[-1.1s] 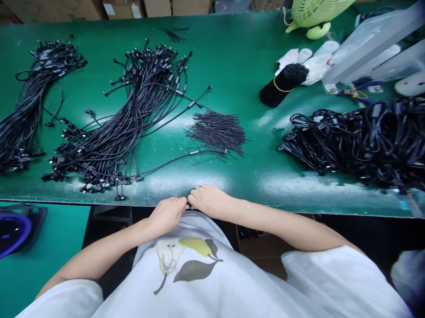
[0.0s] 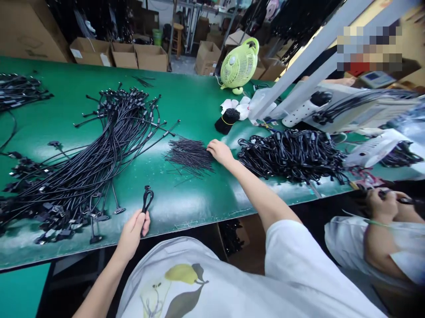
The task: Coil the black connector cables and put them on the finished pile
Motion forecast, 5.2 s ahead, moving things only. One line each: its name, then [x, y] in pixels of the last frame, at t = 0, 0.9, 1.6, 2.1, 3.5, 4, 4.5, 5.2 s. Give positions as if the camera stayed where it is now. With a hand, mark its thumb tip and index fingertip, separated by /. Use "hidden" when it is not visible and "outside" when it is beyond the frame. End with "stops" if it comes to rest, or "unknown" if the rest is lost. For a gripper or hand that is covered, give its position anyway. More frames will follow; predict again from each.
black connector cable: [145, 206] [167, 229] [170, 260] [141, 249] [191, 197] hidden hidden hidden
left hand: [147, 212]/[149, 220] [165, 245]/[164, 223] [168, 274]/[169, 243] [123, 273]/[151, 244] [191, 207]/[187, 197] [178, 211]/[181, 208] [98, 180]/[96, 177] [99, 179]/[100, 176]
right hand: [209, 149]/[208, 150] [169, 263]/[162, 256] [175, 281]/[176, 270] [147, 253]/[149, 254] [199, 186]/[194, 188] unknown

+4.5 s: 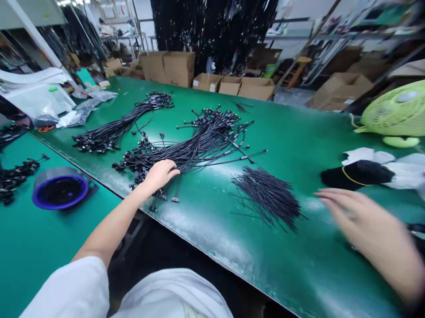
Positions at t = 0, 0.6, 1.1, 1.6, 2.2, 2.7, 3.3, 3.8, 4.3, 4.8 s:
black connector cable: hidden [193, 162] [213, 98] [198, 202] [201, 195] [212, 225] [220, 225] [217, 219] [214, 229] [215, 237]
left hand: [176, 166]/[174, 163] [176, 166]/[177, 164] [150, 135]/[154, 136] [194, 179]/[198, 184] [175, 187]/[186, 189] [206, 226]/[213, 229] [208, 210]/[211, 230] [202, 211]/[206, 229] [209, 224]/[208, 243] [205, 227]/[207, 241]

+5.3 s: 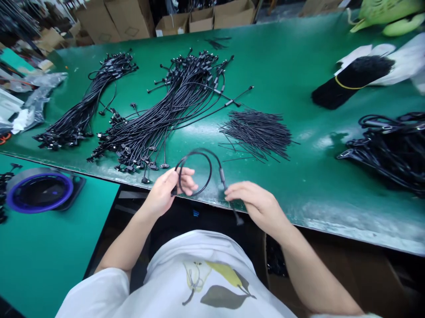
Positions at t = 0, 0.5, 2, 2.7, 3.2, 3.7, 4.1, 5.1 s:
black connector cable: [201, 172] [190, 177] [212, 176] [209, 186] [214, 192] [214, 195] [218, 189] [225, 208]
left hand: [180, 172]/[193, 173] [136, 162]/[148, 166] [199, 175]/[205, 190] [204, 187]/[201, 204] [211, 211]/[216, 197] [215, 215]/[215, 206] [215, 209]/[219, 204] [232, 219]/[226, 222]
right hand: [242, 192]/[227, 198] [240, 190]/[238, 188] [222, 163]/[217, 170] [207, 184]/[205, 171] [214, 175]/[201, 184] [210, 180]/[202, 190] [212, 179]/[207, 188] [224, 172]/[223, 174]

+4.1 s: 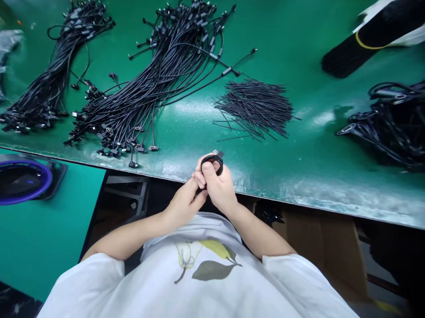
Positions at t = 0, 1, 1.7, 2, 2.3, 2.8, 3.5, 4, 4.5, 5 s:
black connector cable: [210, 171] [217, 191] [181, 148] [183, 148] [184, 150] [202, 192] [207, 203] [212, 186] [190, 161] [191, 164]
left hand: [207, 191]/[211, 186] [223, 201]/[217, 204] [185, 146]/[191, 161] [186, 147]/[196, 154] [185, 147]/[195, 156] [202, 185]/[196, 198] [205, 202]/[197, 214] [210, 187]/[204, 193] [194, 160]/[194, 169] [197, 166]/[194, 174]
right hand: [203, 161]/[198, 170] [216, 152]/[215, 154] [199, 168]/[206, 140] [183, 179]/[176, 162] [186, 181]/[181, 166] [203, 188]/[206, 183] [216, 205]/[205, 196] [215, 189]/[220, 190] [294, 104]/[288, 106] [310, 104]/[298, 106]

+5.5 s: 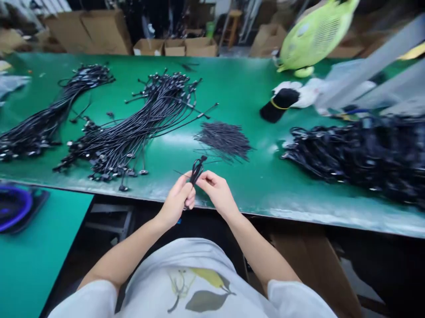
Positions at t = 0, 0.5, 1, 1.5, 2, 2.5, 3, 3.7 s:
black connector cable: [195, 178] [189, 189] [188, 200] [181, 171] [175, 203] [185, 183] [177, 181] [208, 182]
left hand: [192, 182]/[195, 176] [187, 191]/[190, 196] [194, 197]/[190, 201] [176, 175]/[187, 167] [172, 178]/[177, 191] [185, 184]/[183, 174] [185, 183]/[184, 180] [198, 201]/[198, 189]
right hand: [199, 178]/[199, 182] [186, 199]/[185, 197] [194, 201]/[197, 208] [187, 174]/[189, 182] [181, 204]/[186, 205] [189, 185]/[191, 188] [198, 178]/[195, 172] [216, 152]/[214, 160]

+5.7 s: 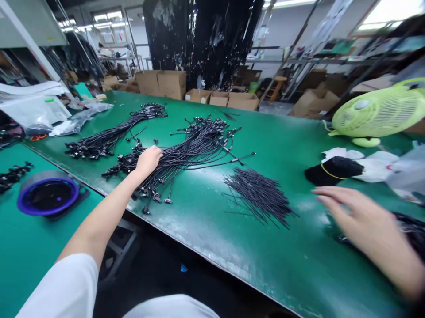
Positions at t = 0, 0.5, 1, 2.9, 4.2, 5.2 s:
black connector cable: hidden hidden hidden hidden [183, 124] [176, 179]
large bunch of black connector cables: [179, 155] [179, 154] [179, 152] [177, 143] [179, 150] [179, 150]
left hand: [163, 154]/[164, 156] [174, 172]/[172, 150] [155, 134]/[148, 143] [162, 146]/[163, 153] [146, 140]/[148, 144] [151, 175]/[161, 176]
right hand: [315, 193]/[303, 194] [195, 168]/[195, 153] [196, 162]/[192, 161] unknown

